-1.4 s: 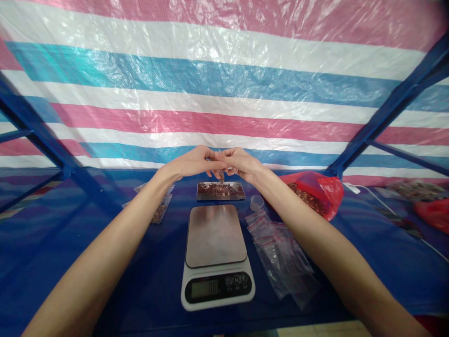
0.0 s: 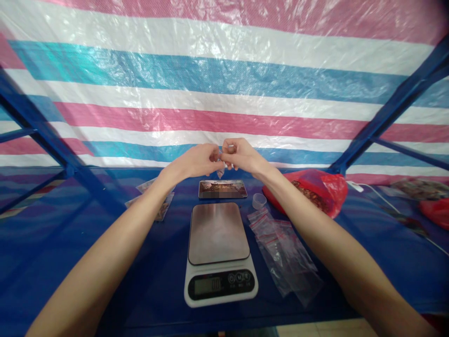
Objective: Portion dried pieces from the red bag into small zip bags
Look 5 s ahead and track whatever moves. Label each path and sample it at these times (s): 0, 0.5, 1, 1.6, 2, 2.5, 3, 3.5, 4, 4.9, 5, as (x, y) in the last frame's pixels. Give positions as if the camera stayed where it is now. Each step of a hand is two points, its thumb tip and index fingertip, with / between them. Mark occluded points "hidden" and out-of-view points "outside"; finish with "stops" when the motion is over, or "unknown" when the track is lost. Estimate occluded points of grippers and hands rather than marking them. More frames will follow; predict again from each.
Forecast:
small zip bag of dried pieces: (221, 165) (220, 166) (217, 161) (212, 140) (214, 135) (223, 130) (321, 179) (319, 177) (324, 177) hidden hidden
left hand: (221, 165)/(218, 165) (219, 166)/(216, 173) (216, 159)/(211, 169) (206, 136)/(200, 148) (198, 121)/(193, 138) (186, 178)/(178, 195) (189, 183)/(180, 197) (189, 184)/(180, 198) (189, 184)/(181, 198) (158, 172)/(154, 178) (153, 172)/(150, 174)
right hand: (220, 157)/(227, 156) (225, 158)/(226, 150) (222, 156)/(225, 147) (219, 139)/(216, 141) (222, 137)/(222, 136) (232, 135)/(235, 133) (329, 182)/(336, 179) (327, 173)/(317, 163) (328, 174)/(321, 177) (191, 173)/(186, 173) (178, 174)/(178, 173)

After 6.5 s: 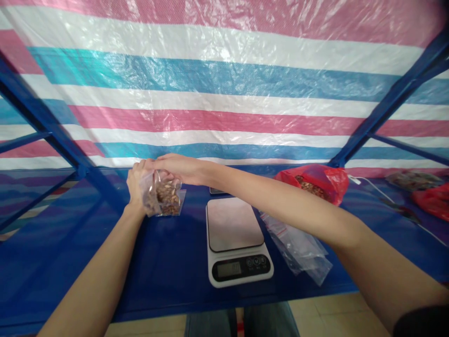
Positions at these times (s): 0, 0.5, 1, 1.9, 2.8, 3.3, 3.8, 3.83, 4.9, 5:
larger zip bag of brown pieces: (181, 216) (161, 270) stops
small zip bag of dried pieces: hidden (180, 171) (221, 160) (229, 164) (227, 164) stops

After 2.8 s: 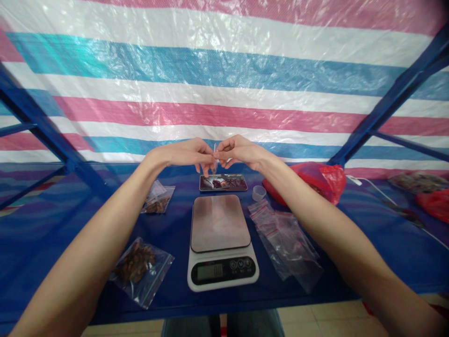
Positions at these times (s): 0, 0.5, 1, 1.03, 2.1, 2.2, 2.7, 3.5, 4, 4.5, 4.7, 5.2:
small zip bag of dried pieces: (215, 159) (215, 159) (215, 155) (215, 155) (215, 157) (215, 157) (215, 157) (212, 136) (217, 136) (214, 134) (216, 132) (261, 148)
left hand: (220, 164)/(217, 173) (216, 165)/(215, 173) (222, 163)/(219, 167) (222, 163)/(218, 166) (215, 163)/(216, 166) (214, 162)/(215, 166) (210, 157)/(201, 163) (205, 128)/(205, 137) (212, 143)/(206, 152) (208, 139)/(203, 150) (213, 123)/(211, 141) (211, 118)/(208, 134)
right hand: (209, 160)/(216, 160) (212, 160)/(215, 163) (213, 154)/(215, 161) (212, 155)/(215, 162) (209, 154)/(214, 164) (211, 154)/(213, 163) (219, 156)/(225, 160) (215, 126)/(211, 139) (220, 119)/(222, 133) (220, 125)/(219, 133) (219, 124)/(219, 131) (272, 148)/(272, 149)

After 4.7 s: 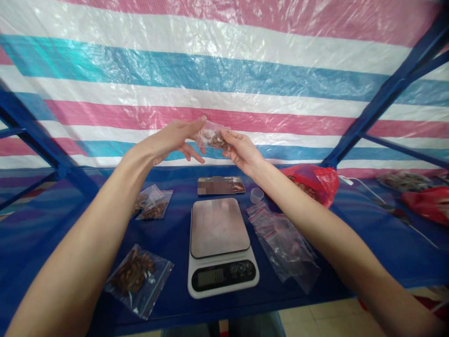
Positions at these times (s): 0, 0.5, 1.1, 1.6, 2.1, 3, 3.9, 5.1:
small zip bag of dried pieces: (213, 136) (257, 151) (322, 177) (317, 172) (307, 176) (316, 173) (285, 236) hidden
small zip bag of dried pieces: hidden hidden hidden hidden hidden hidden (146, 198) (145, 189)
left hand: (210, 128)/(208, 145) (208, 123)/(205, 139) (153, 171)/(153, 178) (151, 172)/(151, 179) (152, 173)/(151, 179) (152, 173)/(151, 179) (154, 176)/(155, 181) (152, 178)/(156, 174)
right hand: (216, 128)/(216, 134) (268, 152)/(268, 152) (324, 181)/(324, 179) (315, 165)/(316, 171) (312, 171)/(313, 173) (317, 167)/(320, 173) (290, 288)/(277, 239) (265, 176)/(253, 170)

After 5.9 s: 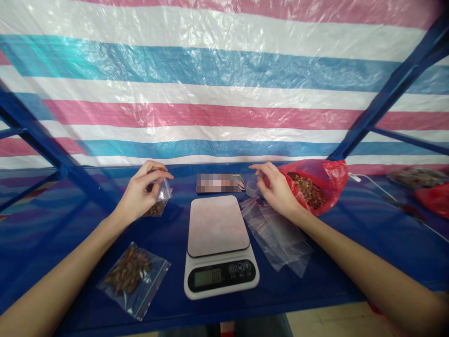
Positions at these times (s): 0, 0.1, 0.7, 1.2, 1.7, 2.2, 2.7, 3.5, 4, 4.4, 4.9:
small zip bag of dried pieces: (160, 190) (161, 190) (163, 192) (205, 185) (235, 214) (246, 180) (246, 189) (214, 155) (220, 154) (217, 148) (220, 148)
left hand: (162, 179)/(173, 179) (164, 179)/(174, 179) (165, 177)/(173, 177) (208, 173)/(224, 177) (244, 191)/(265, 177) (197, 167)/(209, 168) (203, 183)/(215, 181) (225, 155)/(219, 165) (222, 155)/(224, 159) (225, 151)/(217, 157) (226, 152)/(222, 159)
right hand: (260, 178)/(248, 169) (260, 179)/(248, 169) (261, 180)/(250, 169) (248, 186)/(239, 178) (239, 201)/(240, 204) (255, 171)/(250, 178) (248, 182)/(252, 195) (205, 143)/(218, 154) (208, 139)/(216, 153) (209, 143)/(215, 152) (213, 147)/(221, 152)

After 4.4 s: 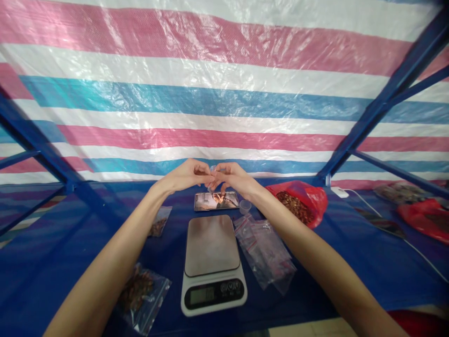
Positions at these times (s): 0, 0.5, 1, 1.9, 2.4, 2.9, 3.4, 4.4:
small zip bag of dried pieces: (213, 179) (216, 178) (216, 180) (216, 186) (218, 186) (221, 177) (222, 179) (234, 175)
left hand: (219, 180)/(213, 183) (220, 180)/(218, 184) (221, 184)/(220, 188) (213, 188)/(210, 196) (212, 188)/(210, 195) (220, 179)/(216, 188) (217, 175)/(213, 183) (220, 167)/(216, 181)
right hand: (206, 173)/(211, 179) (210, 176)/(216, 178) (209, 178)/(216, 181) (218, 182)/(219, 185) (221, 183)/(222, 185) (223, 174)/(223, 178) (225, 176)/(229, 168) (245, 184)/(243, 185)

